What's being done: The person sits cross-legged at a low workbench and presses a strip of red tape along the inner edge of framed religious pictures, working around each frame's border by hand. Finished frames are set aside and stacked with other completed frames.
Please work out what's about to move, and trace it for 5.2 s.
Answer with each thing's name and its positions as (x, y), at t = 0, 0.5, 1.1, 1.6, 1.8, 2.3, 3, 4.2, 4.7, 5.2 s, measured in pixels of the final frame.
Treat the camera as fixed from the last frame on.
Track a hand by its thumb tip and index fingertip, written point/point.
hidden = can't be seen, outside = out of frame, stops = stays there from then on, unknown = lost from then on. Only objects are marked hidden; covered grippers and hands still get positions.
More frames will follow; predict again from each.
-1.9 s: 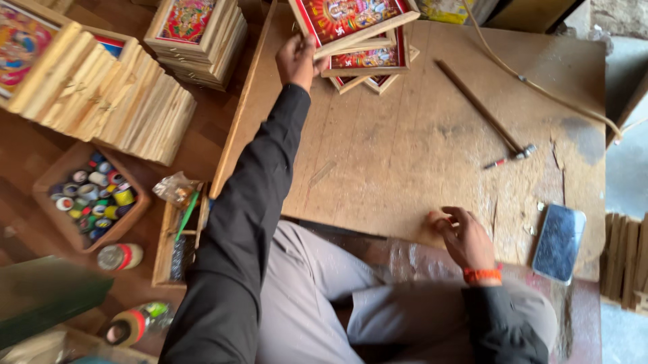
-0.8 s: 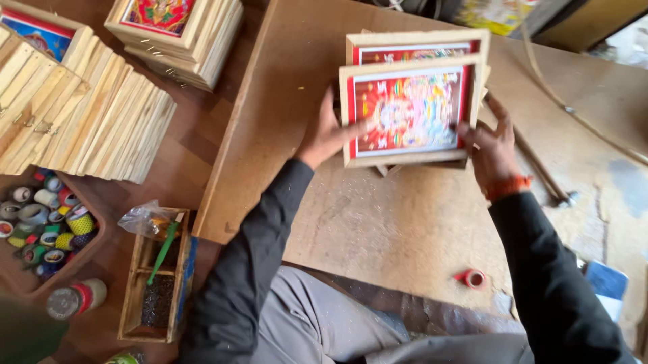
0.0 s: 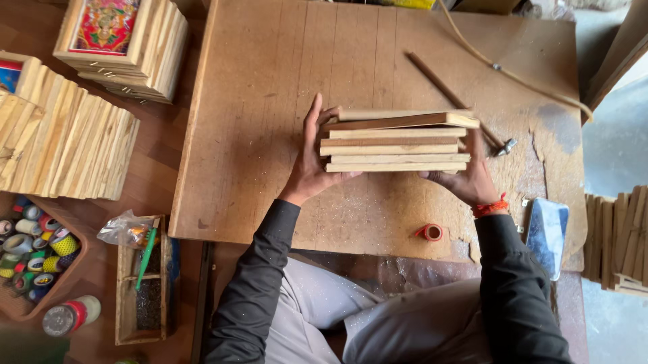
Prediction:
wooden framed picture with red border: (397, 167) (401, 162) (406, 161) (406, 156) (402, 162) (401, 156) (420, 161) hidden hidden hidden
stack of wooden frames with red pictures: (397, 140) (399, 136) (400, 135) (404, 129) (403, 132) (403, 126) (419, 134) (88, 23) (83, 16) (83, 16)
left hand: (360, 178)/(316, 99) (363, 173)/(319, 94) (363, 175)/(340, 103) (363, 166)/(336, 97) (370, 165)/(340, 102) (363, 168)/(339, 106) (348, 189)/(336, 128) outside/(70, 17) (145, 97)/(149, 88) (295, 192)/(294, 184)
right hand: (421, 176)/(473, 107) (426, 173)/(477, 108) (443, 165)/(501, 106) (433, 168)/(491, 96) (422, 173)/(469, 100) (417, 170)/(433, 127) (445, 183)/(440, 161) (405, 153)/(413, 126) (417, 150)/(425, 123) (572, 260)/(588, 240)

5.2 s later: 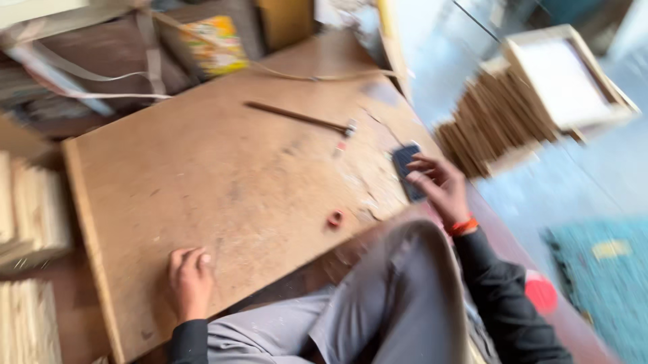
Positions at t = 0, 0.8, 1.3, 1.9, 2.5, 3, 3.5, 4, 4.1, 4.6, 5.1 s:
stack of wooden framed deity pictures: (572, 101) (584, 105) (545, 118) (503, 118) (210, 184) (168, 171) (183, 194) stops
wooden framed Ganesha picture: (567, 78) (567, 78) (567, 78) (511, 88) (196, 153) (166, 146) (178, 161) (259, 231) (245, 229) (265, 246) (276, 248)
small roll of red tape: (335, 219) (335, 219) (335, 219) (335, 219) (335, 219) (335, 219) (335, 217) (345, 205) (348, 199) (343, 197) (329, 221)
left hand: (207, 256)/(203, 249) (204, 260)/(186, 254) (472, 94)/(440, 93) (474, 124)/(436, 93) (163, 175)/(183, 164) (149, 154)/(123, 155) (177, 158)/(175, 153) (204, 253)/(210, 244) (200, 258)/(207, 247) (253, 292)/(259, 279) (294, 287)/(288, 274)
right hand: (415, 178)/(417, 159) outside/(618, 88) (642, 103)/(606, 102) (553, 109)/(527, 89) (247, 151)/(237, 150) (248, 166)/(243, 149) (338, 218)/(332, 208) (345, 201)/(345, 197) (349, 196)/(347, 190) (346, 202)/(346, 195) (330, 225)/(330, 218)

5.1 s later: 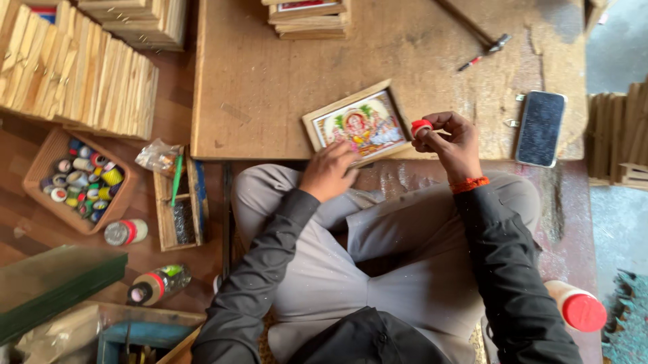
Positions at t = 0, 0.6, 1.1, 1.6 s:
small roll of red tape: (421, 128) (416, 137) (413, 148) (411, 147)
left hand: (355, 170)/(356, 156) (400, 132)/(398, 132) (387, 91)/(384, 90) (389, 92)/(384, 92)
right hand: (423, 130)/(426, 124) (412, 138)/(415, 132) (413, 155)/(410, 141) (410, 157)/(406, 140)

